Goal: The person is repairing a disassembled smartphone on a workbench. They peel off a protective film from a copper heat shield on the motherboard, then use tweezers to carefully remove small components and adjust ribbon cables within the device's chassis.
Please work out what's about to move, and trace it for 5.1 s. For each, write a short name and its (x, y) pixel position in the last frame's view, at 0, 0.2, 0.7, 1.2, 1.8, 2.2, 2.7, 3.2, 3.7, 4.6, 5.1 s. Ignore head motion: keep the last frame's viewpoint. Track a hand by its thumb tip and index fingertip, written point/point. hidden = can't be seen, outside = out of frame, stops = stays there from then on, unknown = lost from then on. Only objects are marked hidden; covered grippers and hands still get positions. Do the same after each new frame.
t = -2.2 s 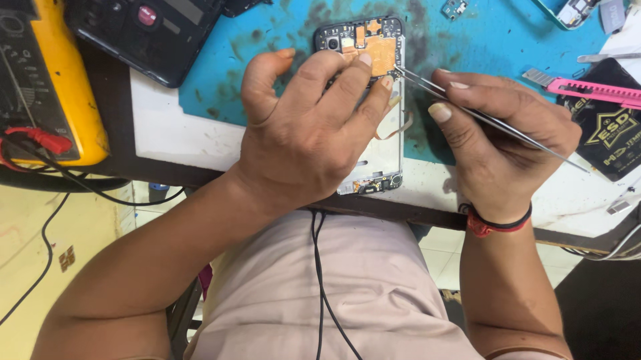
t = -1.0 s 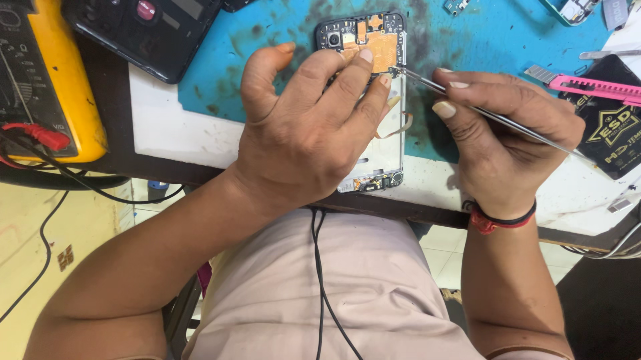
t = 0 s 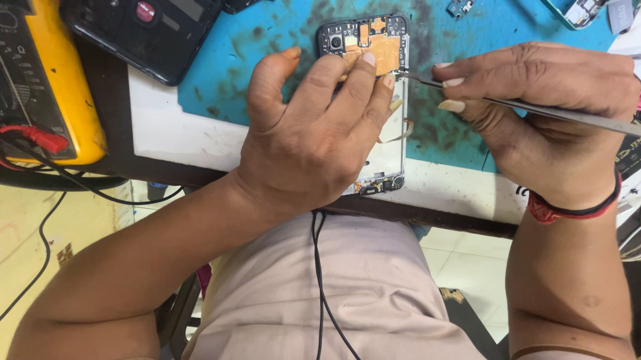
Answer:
metal tweezers: (523, 105) (521, 105) (525, 102) (535, 126) (487, 140) (485, 140) (491, 132) (513, 102) (513, 104) (508, 124) (507, 124)
right hand: (447, 84)/(458, 85) (442, 87)/(459, 86) (453, 93)/(462, 88) (458, 96)/(475, 75) (425, 103)/(437, 94) (421, 103)/(433, 94) (423, 99)/(434, 90) (437, 91)/(448, 73) (437, 95)/(445, 80) (429, 95)/(439, 88) (425, 95)/(437, 87)

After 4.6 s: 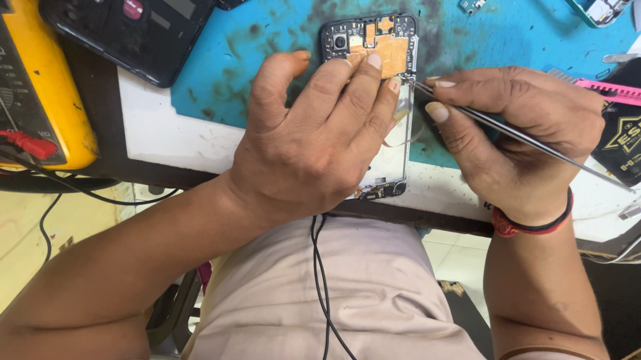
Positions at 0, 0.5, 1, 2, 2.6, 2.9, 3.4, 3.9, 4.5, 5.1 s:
metal tweezers: (521, 136) (520, 136) (520, 137) (523, 132) (561, 120) (547, 137) (508, 94) (470, 52) (467, 54) (461, 51)
left hand: (357, 112)/(372, 82) (355, 110)/(371, 83) (357, 111)/(366, 81) (359, 115)/(371, 84) (361, 119)/(379, 90) (364, 121)/(383, 90) (361, 121)/(381, 85) (353, 124)/(372, 85) stops
right hand: (436, 101)/(447, 94) (433, 101)/(445, 93) (436, 101)/(451, 93) (443, 92)/(449, 87) (479, 88)/(487, 88) (466, 96)/(475, 95) (487, 88)/(483, 84) (416, 88)/(434, 102) (415, 80)/(426, 95) (421, 68)/(430, 98)

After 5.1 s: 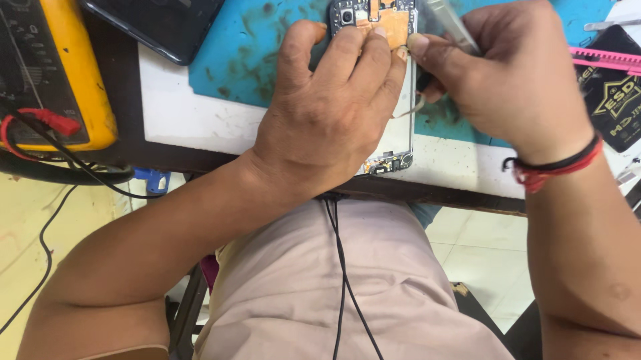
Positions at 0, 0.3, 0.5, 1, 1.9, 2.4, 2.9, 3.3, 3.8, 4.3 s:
metal tweezers: (454, 26) (475, 19) (462, 24) (459, 28) (449, 37) (431, 109) (465, 133) (520, 178) (481, 208) (501, 191)
left hand: (365, 94)/(382, 55) (364, 97)/(385, 57) (361, 94)/(383, 54) (361, 89)/(380, 51) (364, 92)/(385, 49) (367, 93)/(388, 56) (368, 98)/(394, 60) (384, 188)/(381, 172) (383, 171)/(388, 156) (381, 170)/(389, 157)
right hand: (420, 44)/(430, 72) (426, 40)/(426, 60) (424, 44)/(425, 60) (424, 42)/(428, 71) (415, 50)/(432, 89) (413, 135)/(431, 165) (447, 148)/(438, 170) (494, 166)/(476, 159) (440, 170)/(451, 169) (447, 164)/(453, 162)

